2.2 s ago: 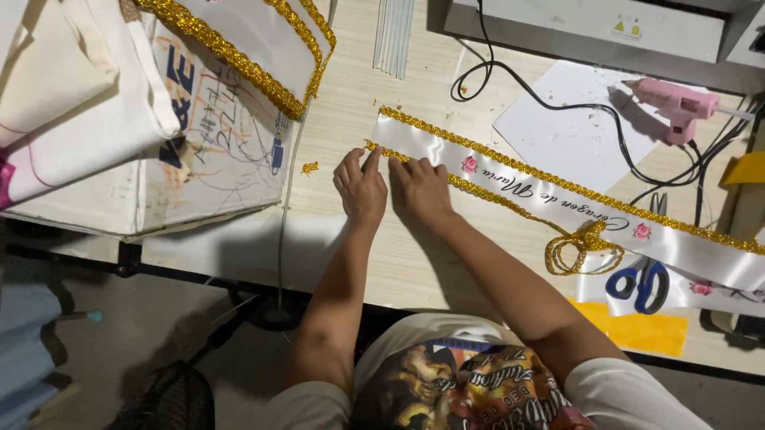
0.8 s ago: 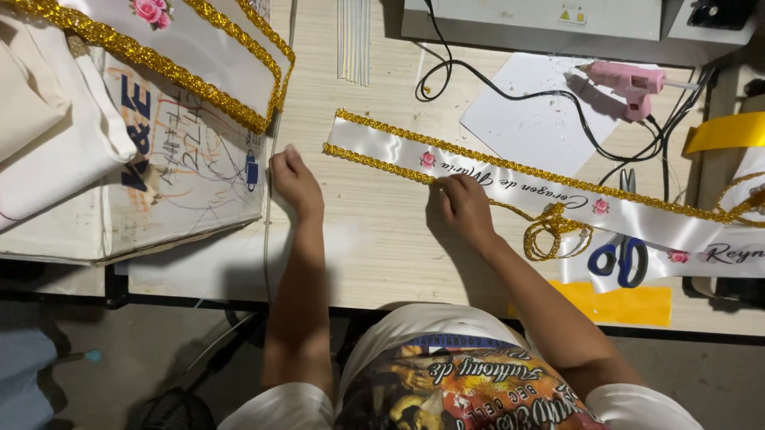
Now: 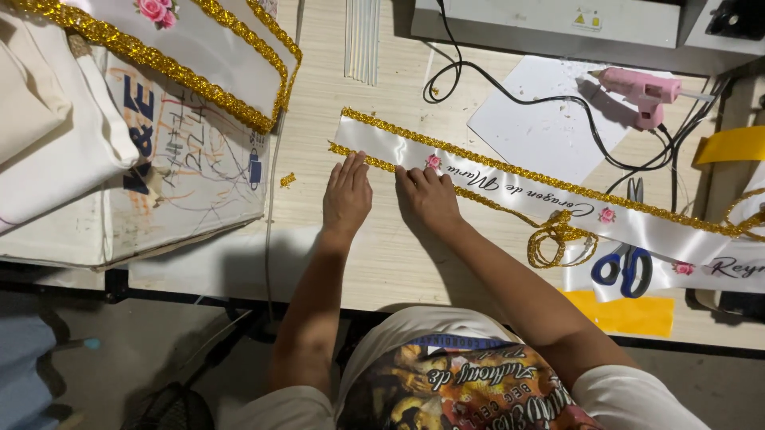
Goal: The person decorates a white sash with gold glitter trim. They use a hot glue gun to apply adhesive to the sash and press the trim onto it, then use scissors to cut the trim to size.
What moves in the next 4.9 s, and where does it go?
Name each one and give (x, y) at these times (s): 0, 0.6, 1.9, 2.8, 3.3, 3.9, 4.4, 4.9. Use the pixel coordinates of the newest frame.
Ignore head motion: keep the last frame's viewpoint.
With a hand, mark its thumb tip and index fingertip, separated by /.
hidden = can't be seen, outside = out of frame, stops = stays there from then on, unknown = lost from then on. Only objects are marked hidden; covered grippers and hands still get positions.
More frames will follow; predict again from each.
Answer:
white satin sash printed Corazon de Maria: (512, 190) (512, 190) (486, 182) stops
long gold glitter trim strip: (502, 209) (500, 208) (498, 205) (402, 226) (416, 202) (408, 245) stops
pink hot glue gun: (642, 91) (642, 91) (642, 91) (642, 91) (642, 91) (642, 91) (641, 78) (594, 98)
left hand: (366, 178)/(364, 166) (355, 169)/(355, 157) (300, 136)/(295, 131) (356, 185)/(357, 180) (324, 167)/(325, 151) (388, 172)/(387, 164) (383, 174)/(389, 168) (389, 163)/(388, 163)
right hand: (414, 190)/(400, 165) (418, 190)/(401, 165) (510, 212)/(512, 204) (421, 239)/(421, 230) (398, 264)/(395, 265) (488, 185)/(503, 198) (635, 101)/(653, 95) (597, 116)/(604, 105)

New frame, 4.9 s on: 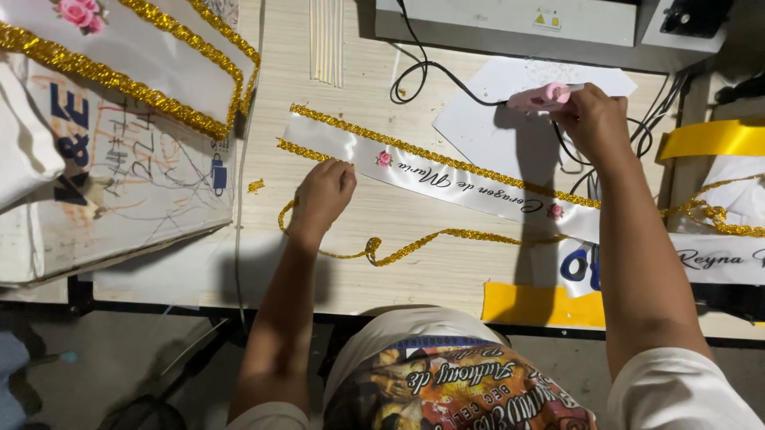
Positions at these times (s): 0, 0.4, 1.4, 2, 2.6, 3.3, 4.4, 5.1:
pink hot glue gun: (547, 100) (580, 100) (385, 157) (358, 154) (350, 153) (363, 153) (396, 164) (419, 168)
left hand: (350, 170)/(349, 170) (353, 173)/(342, 175) (335, 164)/(330, 163) (337, 164)/(330, 157) stops
right hand: (558, 117)/(564, 106) (576, 120)/(582, 96) (412, 167)/(408, 153) (384, 159)/(383, 146) (376, 158)/(380, 150) (387, 161)/(391, 151) (414, 169)/(420, 163) (433, 174)/(435, 170)

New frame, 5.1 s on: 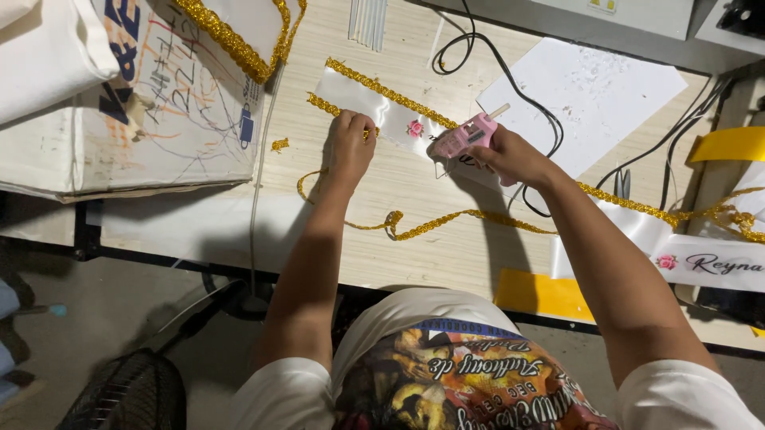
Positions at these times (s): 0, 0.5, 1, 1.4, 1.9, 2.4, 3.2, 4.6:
long gold glitter trim strip: (392, 221) (394, 221) (395, 219) (398, 223) (394, 221) (387, 221) (415, 222) (420, 226)
pink hot glue gun: (469, 137) (481, 146) (601, 116) (647, 95) stops
left hand: (372, 131)/(370, 126) (372, 132)/(370, 126) (377, 134)/(371, 117) (377, 163)/(361, 133) (366, 164)/(365, 151) (355, 149)/(357, 139) (366, 156)/(376, 133) (368, 161)/(384, 139)
right hand: (472, 151)/(472, 148) (485, 161)/(487, 157) (585, 138)/(585, 132) (621, 115)/(633, 108) (423, 164)/(413, 173) (383, 153)/(379, 162) (448, 177)/(447, 182) (447, 172)/(458, 174)

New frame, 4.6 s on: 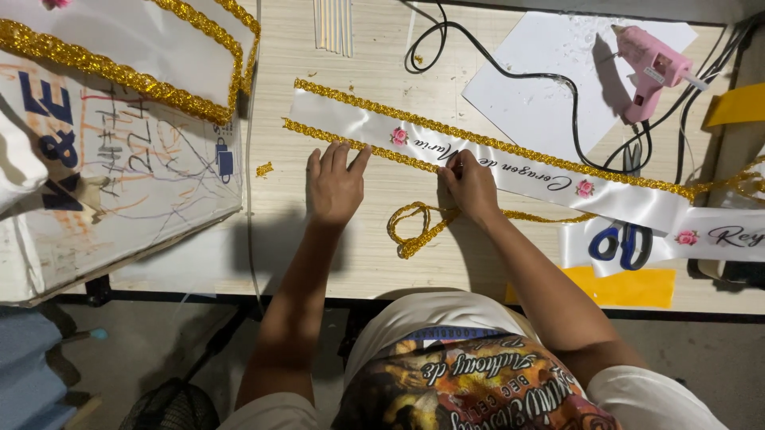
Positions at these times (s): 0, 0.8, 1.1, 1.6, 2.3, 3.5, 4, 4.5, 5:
left hand: (355, 170)/(368, 147) (374, 157)/(367, 151) (375, 158)/(367, 149) (373, 157)/(365, 149) (357, 163)/(362, 147) (349, 166)/(353, 152) (381, 180)/(379, 150) (368, 174)/(360, 148) (353, 166)/(353, 150)
right hand: (440, 169)/(453, 170) (449, 171)/(450, 163) (444, 168)/(448, 164) (445, 166)/(450, 162) (448, 172)/(438, 156) (417, 191)/(410, 166) (415, 191)/(403, 163) (425, 188)/(413, 165) (443, 192)/(429, 166)

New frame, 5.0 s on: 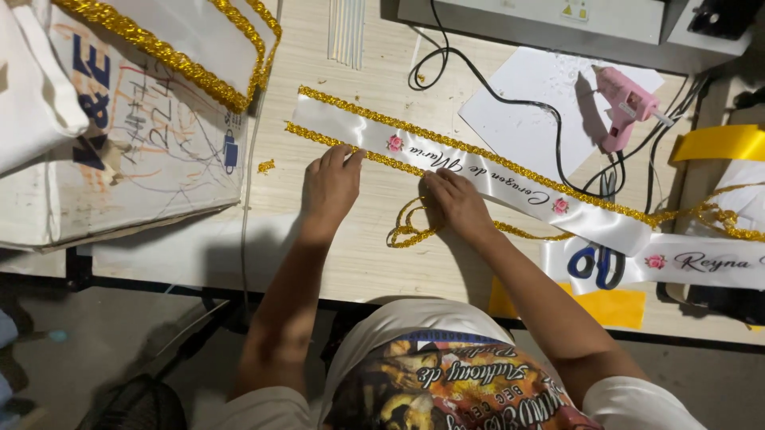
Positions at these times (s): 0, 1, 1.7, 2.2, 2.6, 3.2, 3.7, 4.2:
white satin sash printed Corazon de Maria: (471, 171) (471, 171) (461, 166) (433, 150) (434, 146) (448, 149) stops
long gold glitter trim strip: (410, 229) (411, 239) (471, 245) (453, 235) (451, 227) (456, 230) (407, 212) (357, 244)
left hand: (359, 166)/(359, 151) (355, 166)/(358, 152) (347, 139)/(340, 138) (285, 94)/(289, 88) (358, 142)/(358, 134) (391, 146)/(386, 141) (376, 146)/(378, 143) (358, 132)/(356, 126)
right hand: (441, 199)/(429, 172) (395, 192)/(389, 167) (470, 204)/(472, 191) (448, 174)/(448, 172) (440, 174)/(441, 165) (440, 172)/(446, 164) (441, 224)/(449, 196) (359, 249)/(357, 248)

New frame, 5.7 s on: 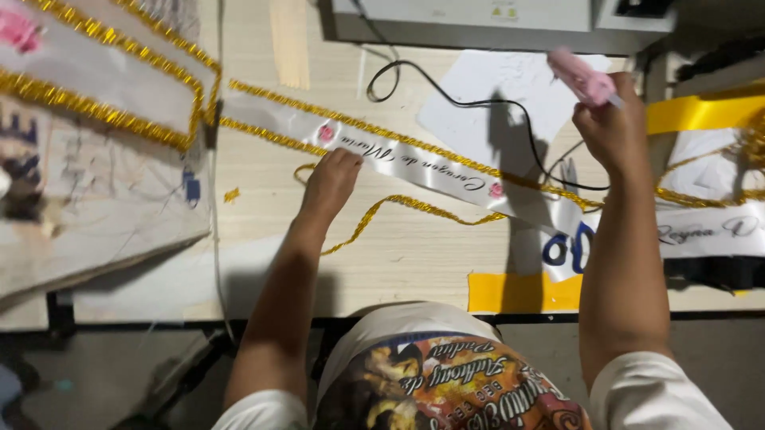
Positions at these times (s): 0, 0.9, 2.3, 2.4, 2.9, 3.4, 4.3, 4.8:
pink hot glue gun: (583, 79) (395, 148) (403, 149) (404, 151) (418, 153) (434, 158) (451, 166) (460, 174)
right hand: (577, 105)/(594, 96) (404, 159)/(406, 154) (410, 160)/(421, 157) (413, 161)/(423, 157) (426, 163)/(435, 159) (442, 167)/(450, 163) (458, 175)/(467, 173) (466, 186)/(477, 176)

